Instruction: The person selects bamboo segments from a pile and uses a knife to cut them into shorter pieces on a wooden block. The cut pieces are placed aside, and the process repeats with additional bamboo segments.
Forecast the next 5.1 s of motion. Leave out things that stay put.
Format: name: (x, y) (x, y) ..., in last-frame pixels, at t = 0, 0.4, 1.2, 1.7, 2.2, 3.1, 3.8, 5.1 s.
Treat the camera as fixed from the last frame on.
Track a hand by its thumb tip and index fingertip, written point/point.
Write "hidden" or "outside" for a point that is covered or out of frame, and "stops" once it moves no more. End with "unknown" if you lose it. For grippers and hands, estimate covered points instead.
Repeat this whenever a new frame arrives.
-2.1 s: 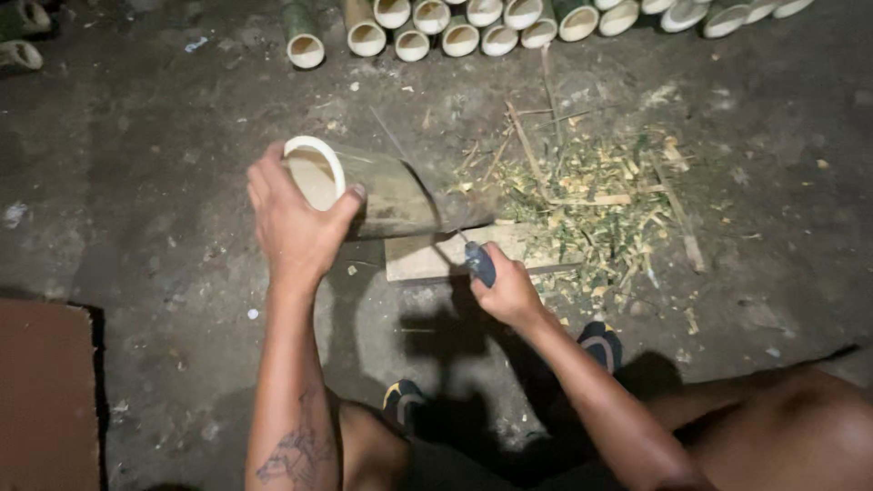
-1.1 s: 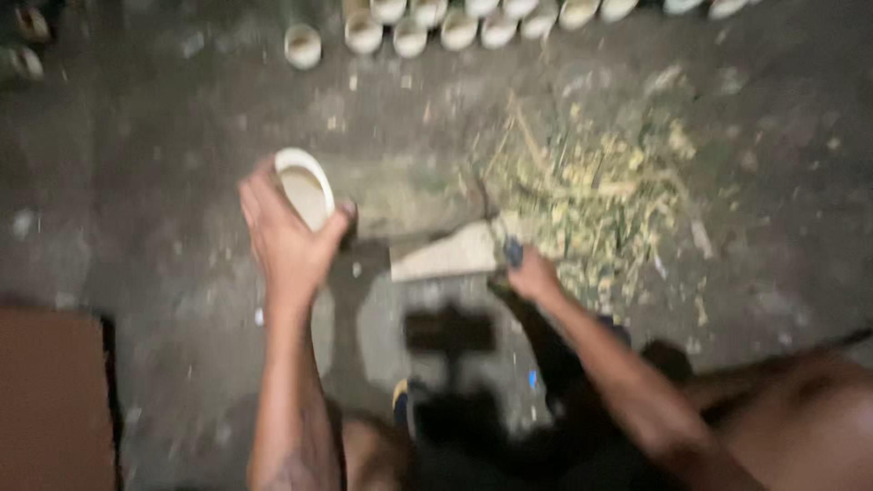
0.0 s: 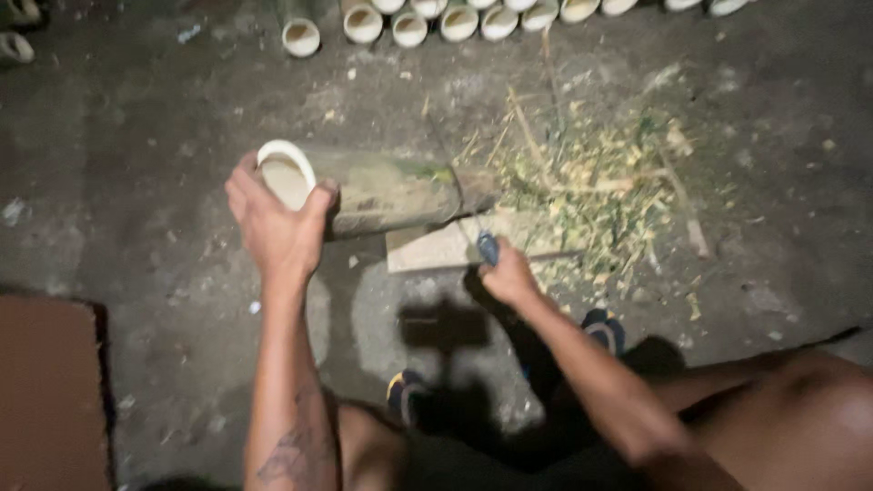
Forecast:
thick green bamboo segment: (374, 188) (371, 190) (373, 193) (370, 185) (376, 190) (370, 180) (335, 211) (378, 191)
long knife with dark handle: (461, 194) (464, 205) (473, 219) (467, 197) (462, 216) (503, 226) (485, 218) (414, 215)
left hand: (330, 183)/(259, 152) (323, 183)/(249, 157) (314, 188)/(246, 166) (317, 179)/(243, 160) (314, 177)/(244, 159) (318, 147)/(252, 136) (270, 191)/(196, 174) (346, 203)/(291, 138)
right hand: (484, 272)/(491, 257) (490, 270)/(495, 252) (505, 263)/(512, 244) (487, 277)/(490, 256) (489, 275)/(495, 261) (510, 265)/(521, 262) (480, 252)/(494, 247) (442, 269)/(454, 259)

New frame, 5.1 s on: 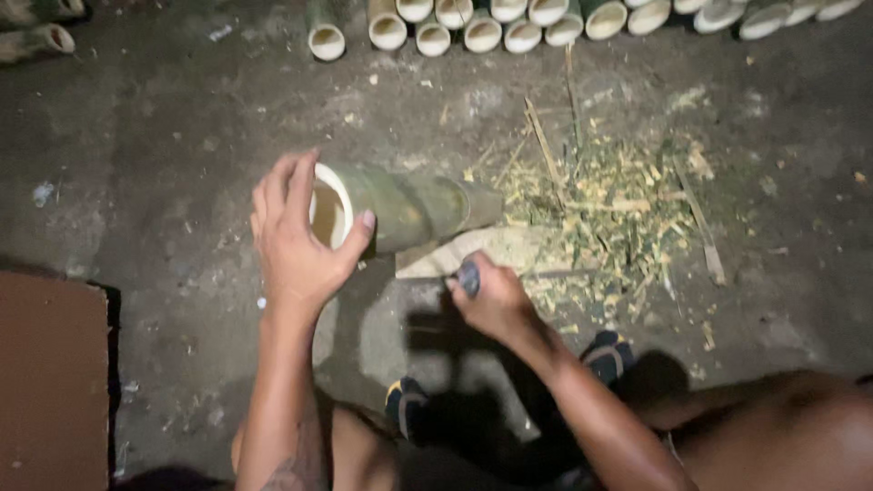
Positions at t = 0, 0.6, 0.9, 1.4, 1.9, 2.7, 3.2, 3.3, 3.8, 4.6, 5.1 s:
thick green bamboo segment: (398, 209) (397, 208) (399, 203) (393, 202) (388, 204) (379, 207) (374, 201) (375, 210) (369, 210) (433, 213) (425, 210)
long knife with dark handle: (434, 229) (468, 193) (445, 209) (436, 219) (468, 184) (423, 229) (474, 199) (463, 213) (450, 235) (461, 223) (503, 210)
left hand: (365, 219)/(314, 153) (341, 211)/(298, 156) (335, 208)/(292, 152) (337, 197)/(291, 149) (329, 201)/(283, 156) (315, 196)/(261, 161) (305, 195)/(252, 164) (308, 196)/(255, 166) (306, 188)/(242, 168) (396, 248)/(355, 162) (388, 241)/(346, 168)
right hand: (459, 286)/(472, 276) (474, 257)/(481, 252) (471, 259)/(478, 248) (459, 267)/(462, 261) (472, 248)/(477, 241) (456, 265)/(461, 251) (470, 267)/(478, 258) (471, 262)/(478, 251) (485, 268)/(489, 260) (493, 273)/(498, 262) (504, 260)/(514, 256)

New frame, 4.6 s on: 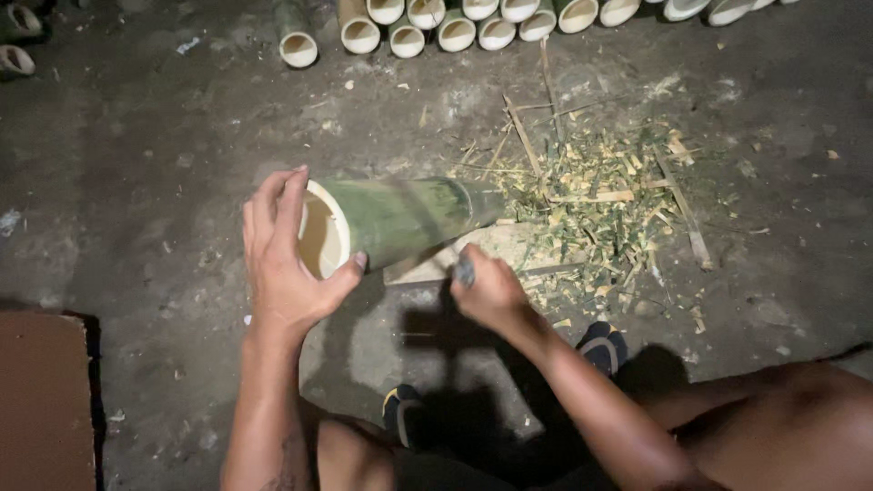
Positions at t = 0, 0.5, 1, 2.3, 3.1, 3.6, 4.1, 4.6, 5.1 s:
thick green bamboo segment: (390, 221) (382, 218) (373, 212) (374, 214) (367, 208) (389, 213) (401, 229) stops
long knife with dark handle: (431, 225) (475, 207) (466, 206) (454, 217) (463, 218) (503, 233) (432, 228) (407, 208) (403, 215)
left hand: (354, 261)/(300, 174) (345, 253)/(291, 181) (334, 236)/(270, 170) (309, 219)/(243, 177) (307, 212)/(235, 173) (372, 259)/(287, 160) (370, 259)/(329, 192) (370, 270)/(334, 208) (363, 259)/(323, 200)
right hand: (468, 273)/(472, 261) (480, 257)/(491, 253) (474, 261)/(479, 247) (462, 272)/(468, 265) (488, 264)/(494, 256) (518, 293)/(529, 287) (470, 289)/(476, 278) (468, 283)/(474, 275) (462, 287)/(472, 279)

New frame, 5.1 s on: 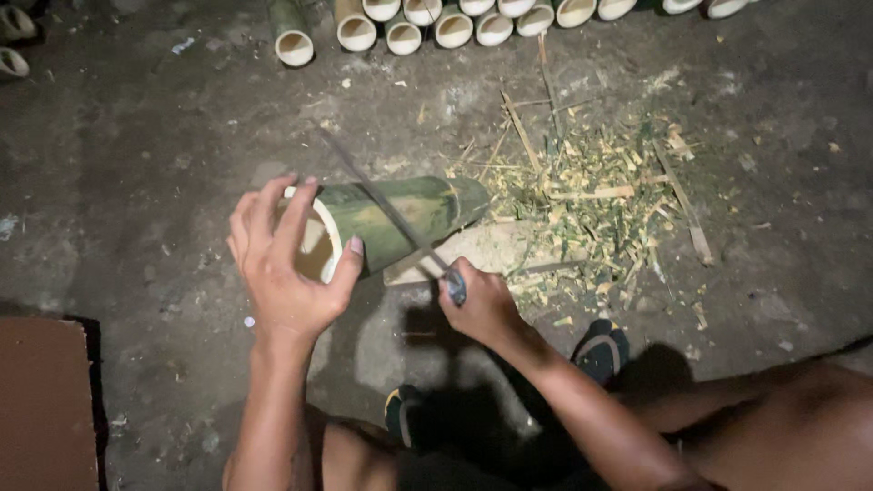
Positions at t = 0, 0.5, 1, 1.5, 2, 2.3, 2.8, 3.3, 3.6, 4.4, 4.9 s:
thick green bamboo segment: (382, 221) (374, 226) (369, 226) (365, 227) (358, 222) (359, 221) (381, 216) (398, 221) (398, 219) (396, 229) (382, 214)
long knife with dark handle: (393, 215) (431, 239) (432, 236) (461, 203) (457, 228) (469, 227) (493, 233) (438, 228) (421, 218) (492, 227) (463, 210)
left hand: (351, 248)/(314, 192) (343, 238)/(301, 188) (334, 231)/(289, 184) (317, 231)/(273, 190) (315, 225)/(265, 184) (305, 215)/(253, 179) (349, 247)/(272, 158) (370, 247)/(311, 183) (366, 250)/(307, 189) (364, 239)/(296, 185) (346, 229)/(274, 184)
right hand: (450, 285)/(459, 277) (462, 278)/(469, 268) (458, 268)/(462, 264) (466, 274)/(476, 264) (472, 277)/(475, 273) (468, 286)/(481, 279) (517, 292)/(526, 285) (470, 271)/(475, 265) (466, 279)/(473, 268) (496, 271)/(503, 267) (478, 264)/(479, 256)

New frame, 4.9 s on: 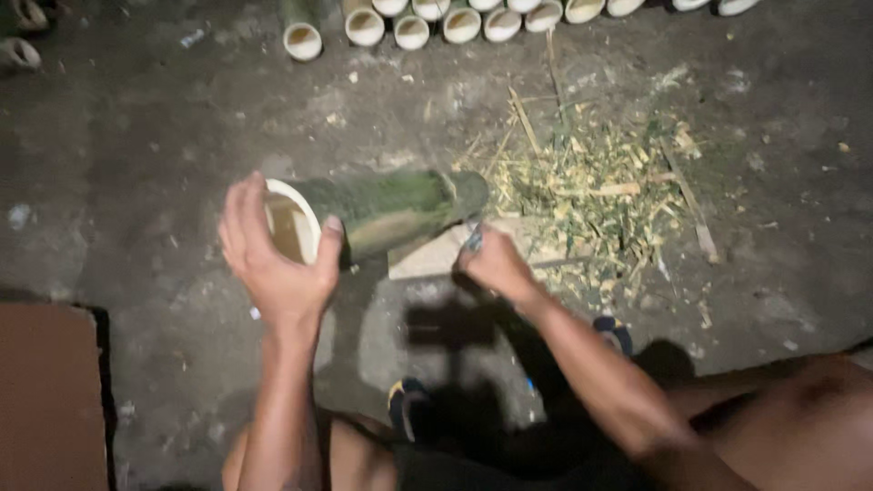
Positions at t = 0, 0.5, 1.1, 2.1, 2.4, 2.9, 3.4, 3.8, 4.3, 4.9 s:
thick green bamboo segment: (371, 213) (365, 217) (358, 214) (369, 201) (381, 218) (382, 219) (367, 221) (360, 234) (369, 223) (362, 222)
long knife with dark handle: (457, 207) (432, 222) (462, 215) (505, 226) (430, 228) (436, 234) (457, 200) (457, 211) (431, 247) (463, 213)
left hand: (334, 228)/(260, 181) (326, 226)/(248, 188) (315, 221)/(235, 187) (332, 210)/(252, 145) (354, 246)/(298, 164) (348, 238)/(286, 164) (316, 235)/(258, 178) (308, 233)/(251, 178) (318, 226)/(258, 184) (304, 224)/(242, 182)
right hand: (470, 263)/(472, 254) (457, 276)/(462, 268) (469, 263)/(479, 256) (509, 285)/(527, 264) (460, 283)/(464, 270) (463, 280)/(469, 262) (462, 272)/(473, 259) (471, 277)/(477, 259) (457, 304)/(461, 283) (473, 280)/(478, 263)

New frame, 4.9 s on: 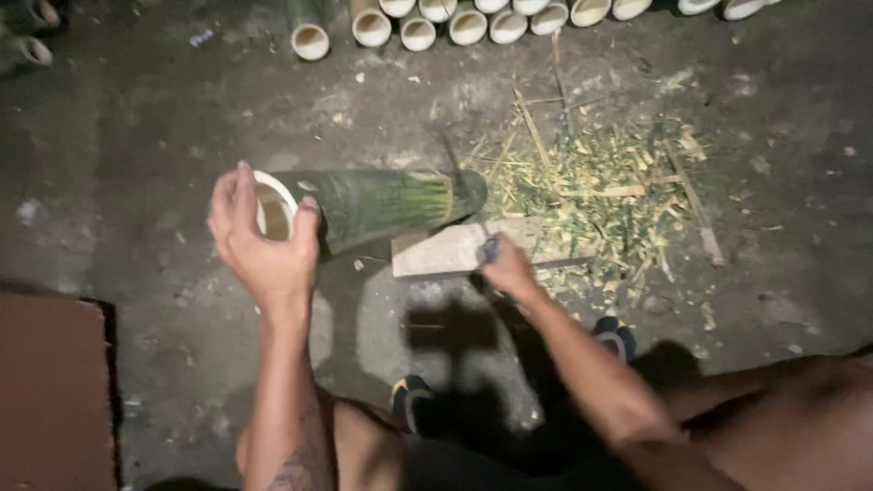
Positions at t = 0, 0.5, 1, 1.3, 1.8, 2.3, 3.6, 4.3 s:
thick green bamboo segment: (366, 203) (354, 200) (360, 194) (398, 194) (416, 198) (413, 203) (394, 204) (396, 198)
long knife with dark handle: (468, 198) (454, 217) (472, 213) (501, 235) (403, 189) (440, 209) (502, 211) (422, 194)
left hand: (307, 206)/(245, 163) (294, 190)/(228, 160) (310, 192)/(238, 161) (383, 223)/(301, 132) (385, 226)/(316, 139) (372, 227)/(310, 151) (348, 210)/(289, 154) (333, 193)/(267, 148)
right hand: (478, 265)/(482, 248) (472, 270)/(476, 248) (493, 281)/(502, 264) (515, 297)/(525, 273) (475, 269)/(475, 240) (475, 259)/(474, 235) (507, 271)/(514, 248) (482, 268)/(482, 243)

